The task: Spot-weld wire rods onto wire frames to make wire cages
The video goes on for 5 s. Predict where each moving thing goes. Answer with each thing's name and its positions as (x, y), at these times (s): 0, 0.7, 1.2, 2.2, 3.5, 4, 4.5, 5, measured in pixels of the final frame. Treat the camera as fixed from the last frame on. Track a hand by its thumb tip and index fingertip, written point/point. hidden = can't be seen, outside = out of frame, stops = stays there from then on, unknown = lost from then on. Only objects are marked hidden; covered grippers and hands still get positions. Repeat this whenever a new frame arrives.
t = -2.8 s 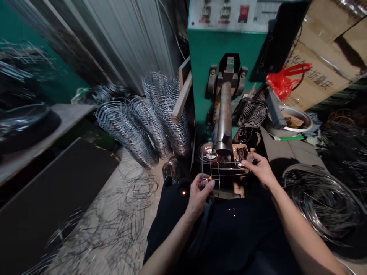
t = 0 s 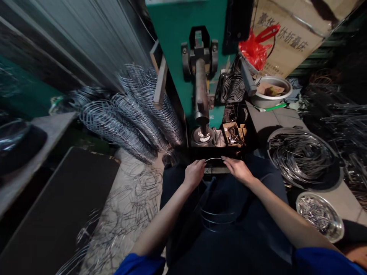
wire cage frame: (217, 196) (220, 187) (219, 183) (218, 182) (220, 166) (210, 161) (204, 159) (202, 155)
left hand: (205, 164)/(206, 161) (197, 149)/(196, 153) (196, 144)/(196, 147) (194, 142)/(194, 146) (208, 181)/(199, 174) (206, 179)/(193, 172) (202, 174)/(191, 168) (202, 172)/(190, 165)
right hand: (226, 163)/(221, 159) (218, 145)/(212, 143) (216, 139)/(210, 139) (214, 137)/(211, 138) unknown

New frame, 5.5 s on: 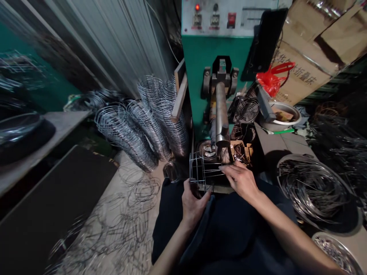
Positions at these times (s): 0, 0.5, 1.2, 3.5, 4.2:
wire cage frame: (210, 170) (207, 164) (206, 160) (216, 194) (205, 172)
small metal clip: (221, 167) (219, 161) (220, 156) hidden hidden
left hand: (209, 189)/(196, 181) (207, 181)/(194, 175) (204, 172)/(192, 165) unknown
right hand: (226, 172)/(219, 170) (222, 164)/(217, 165) (224, 157)/(222, 158) (236, 192)/(230, 189) (224, 173)/(220, 172)

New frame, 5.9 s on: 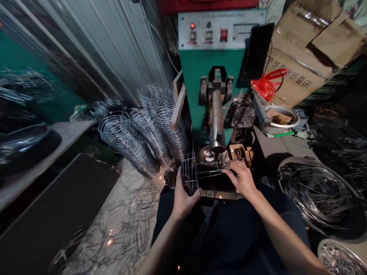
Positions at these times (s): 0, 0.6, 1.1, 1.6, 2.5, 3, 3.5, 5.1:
wire cage frame: (201, 170) (192, 184) (199, 181) (207, 180) (204, 197) (224, 210) (216, 203) (222, 204)
right hand: (223, 170)/(225, 172) (226, 180)/(221, 178) (222, 180)/(218, 178) (218, 183)/(215, 180) (273, 198)/(268, 195) (302, 228)/(304, 230) (309, 247)/(302, 243) (264, 221)/(255, 211)

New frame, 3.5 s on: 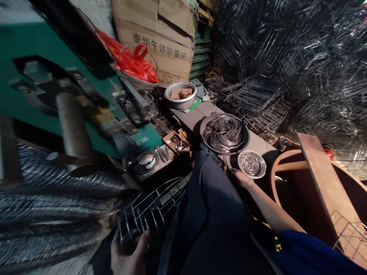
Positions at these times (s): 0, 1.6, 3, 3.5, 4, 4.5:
wire cage frame: (150, 209) (154, 206) hidden (143, 199) (138, 200) (120, 212)
left hand: (149, 227)/(123, 226) (149, 230)/(119, 219) unknown
right hand: (228, 171)/(225, 172) (196, 183)/(188, 182) (229, 164)/(230, 159) (244, 169)/(247, 169) (227, 155)/(227, 153) (151, 188)/(145, 192)

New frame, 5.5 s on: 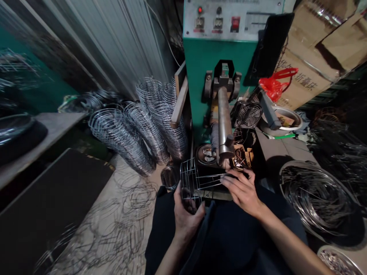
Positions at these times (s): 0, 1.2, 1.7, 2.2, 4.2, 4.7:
wire cage frame: (201, 179) (200, 173) (202, 173) (204, 169) hidden hidden
small metal clip: (222, 177) (220, 167) hidden hidden hidden hidden
left hand: (204, 200)/(181, 182) (202, 188)/(183, 172) (202, 188)/(182, 172) (201, 184)/(183, 167) unknown
right hand: (231, 186)/(219, 181) (224, 173)/(219, 172) (229, 171)/(227, 171) (228, 169)/(227, 170) unknown

